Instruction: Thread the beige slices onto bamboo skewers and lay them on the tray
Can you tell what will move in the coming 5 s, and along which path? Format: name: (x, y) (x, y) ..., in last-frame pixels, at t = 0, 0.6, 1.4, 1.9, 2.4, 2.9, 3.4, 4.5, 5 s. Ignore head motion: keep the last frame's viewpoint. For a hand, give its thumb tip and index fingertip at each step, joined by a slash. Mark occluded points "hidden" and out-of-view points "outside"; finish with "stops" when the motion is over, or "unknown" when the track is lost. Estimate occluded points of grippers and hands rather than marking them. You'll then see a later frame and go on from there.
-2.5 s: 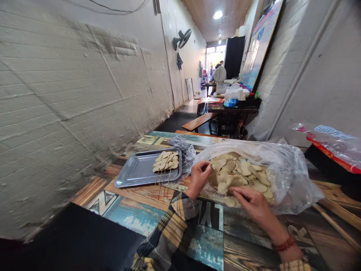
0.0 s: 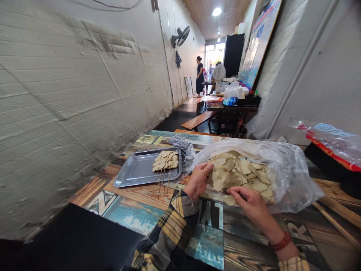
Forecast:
bamboo skewer loaded with beige slices: (221, 181) (221, 178) (220, 177) (221, 177) (225, 177) (225, 176) (221, 178) (236, 176) (238, 175)
beige slice: (214, 172) (216, 172) (215, 171) (216, 171) (219, 172) (220, 171) (216, 170) (238, 168) (241, 169)
left hand: (215, 164)/(216, 168) (218, 165)/(220, 164) (215, 162)/(217, 164) (217, 163)/(219, 165) (227, 173)/(224, 166) (227, 174)/(224, 168) (214, 163)/(213, 164) (212, 160)/(209, 160) (213, 175)/(214, 174)
right hand: (230, 191)/(226, 195) (229, 187)/(226, 192) (228, 190)/(226, 197) (228, 190)/(225, 196) (230, 187)/(228, 193) (229, 187)/(228, 194) (228, 189)/(226, 196) (247, 179)/(242, 181) (252, 178)/(247, 179)

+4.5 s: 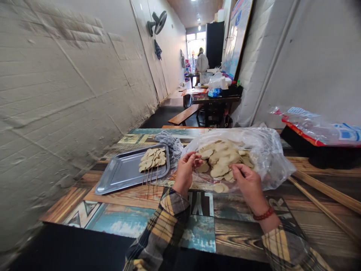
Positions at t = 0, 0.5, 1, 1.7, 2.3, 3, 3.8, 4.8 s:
bamboo skewer loaded with beige slices: (222, 166) (224, 165) (221, 164) (212, 174) stops
beige slice: (224, 158) (226, 158) (218, 158) (207, 169) stops
beige slice: (203, 167) (204, 166) (202, 163) (196, 157) (196, 157) (198, 157) (196, 160) (197, 162)
left hand: (198, 154)/(196, 154) (202, 168)/(202, 167) (203, 160)/(198, 162) (196, 155)/(192, 155) (195, 156)/(193, 155) (198, 157)/(196, 158) stops
right hand: (232, 167)/(228, 170) (236, 165)/(232, 167) (229, 170)/(226, 174) (220, 181)/(219, 187) stops

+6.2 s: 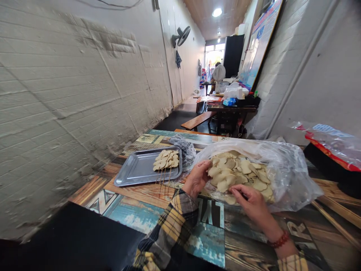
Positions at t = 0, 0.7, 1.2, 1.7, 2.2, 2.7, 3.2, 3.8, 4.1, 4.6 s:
bamboo skewer loaded with beige slices: (223, 179) (222, 180) (223, 180) (223, 179) (222, 177) (218, 172) (155, 163) stops
beige slice: (220, 176) (219, 176) (220, 176) (220, 175) (220, 172) (214, 168) (150, 160) (152, 161) (151, 162) hidden
beige slice: (214, 171) (214, 170) (215, 170) (215, 169) (215, 167) (211, 163) (148, 156) (152, 157) (151, 158) hidden
left hand: (213, 162)/(212, 164) (213, 162)/(214, 163) (213, 162)/(214, 165) (213, 161)/(214, 163) (213, 163)/(215, 163) (208, 160)/(214, 164) (218, 166)/(218, 170) stops
right hand: (232, 189)/(229, 194) (229, 191)/(227, 196) (230, 190)/(227, 196) (229, 189)/(227, 195) (229, 189)/(227, 192) (223, 192)/(224, 194) (157, 174)/(160, 178) (156, 183)/(155, 186) (148, 184)/(149, 184) (141, 201)/(139, 207)

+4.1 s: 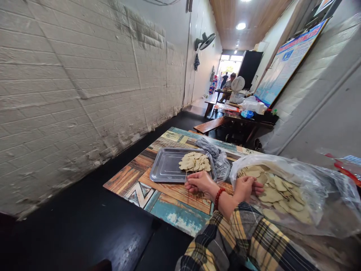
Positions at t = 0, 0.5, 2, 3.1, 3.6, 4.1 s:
single bamboo skewer: hidden hidden hidden hidden (303, 262) (297, 245)
left hand: (257, 177)/(257, 180) (256, 178)/(257, 182) (284, 187)/(270, 182) outside outside (276, 245)/(267, 251)
right hand: (186, 181)/(187, 182) (184, 198)/(182, 204) outside outside/(343, 265) outside outside

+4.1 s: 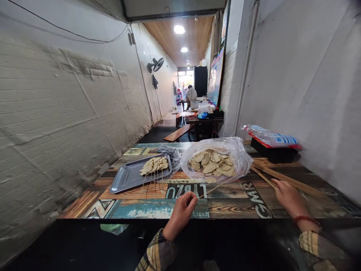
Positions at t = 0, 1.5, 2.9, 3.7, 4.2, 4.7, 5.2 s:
thin bundle of bamboo skewers: (274, 186) (267, 176) stops
single bamboo skewer: (210, 191) (224, 175) (225, 175) (216, 173) stops
left hand: (197, 196)/(195, 204) (207, 170)/(206, 169) (206, 162)/(202, 163) (202, 158)/(199, 158) stops
right hand: (277, 185)/(271, 181) (216, 158)/(211, 160) (217, 160)/(212, 160) (212, 171)/(206, 168) unknown

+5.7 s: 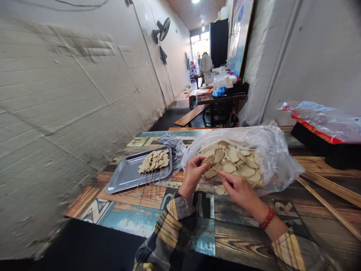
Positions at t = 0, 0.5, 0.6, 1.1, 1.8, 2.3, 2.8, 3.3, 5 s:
single bamboo skewer: (228, 184) (228, 182) (228, 183) (228, 180) (228, 180) (228, 180) (229, 180) (228, 181) (247, 188)
beige slice: (209, 161) (208, 162) (208, 162) (206, 163) (206, 164) (207, 164) (209, 165) (208, 166) (229, 160)
left hand: (212, 164)/(209, 161) (211, 163)/(208, 161) (210, 161)/(208, 161) (209, 162)/(207, 162) (210, 163)/(208, 164) (211, 162)/(209, 163) (214, 164)/(211, 161) (211, 162)/(209, 169) (211, 170)/(210, 173)
right hand: (223, 180)/(214, 171) (223, 179)/(214, 171) (223, 179)/(214, 171) (222, 180)/(214, 172) (222, 179)/(215, 172) (223, 178)/(215, 172) (223, 177)/(217, 172) (221, 178)/(217, 175) (233, 163)/(232, 169)

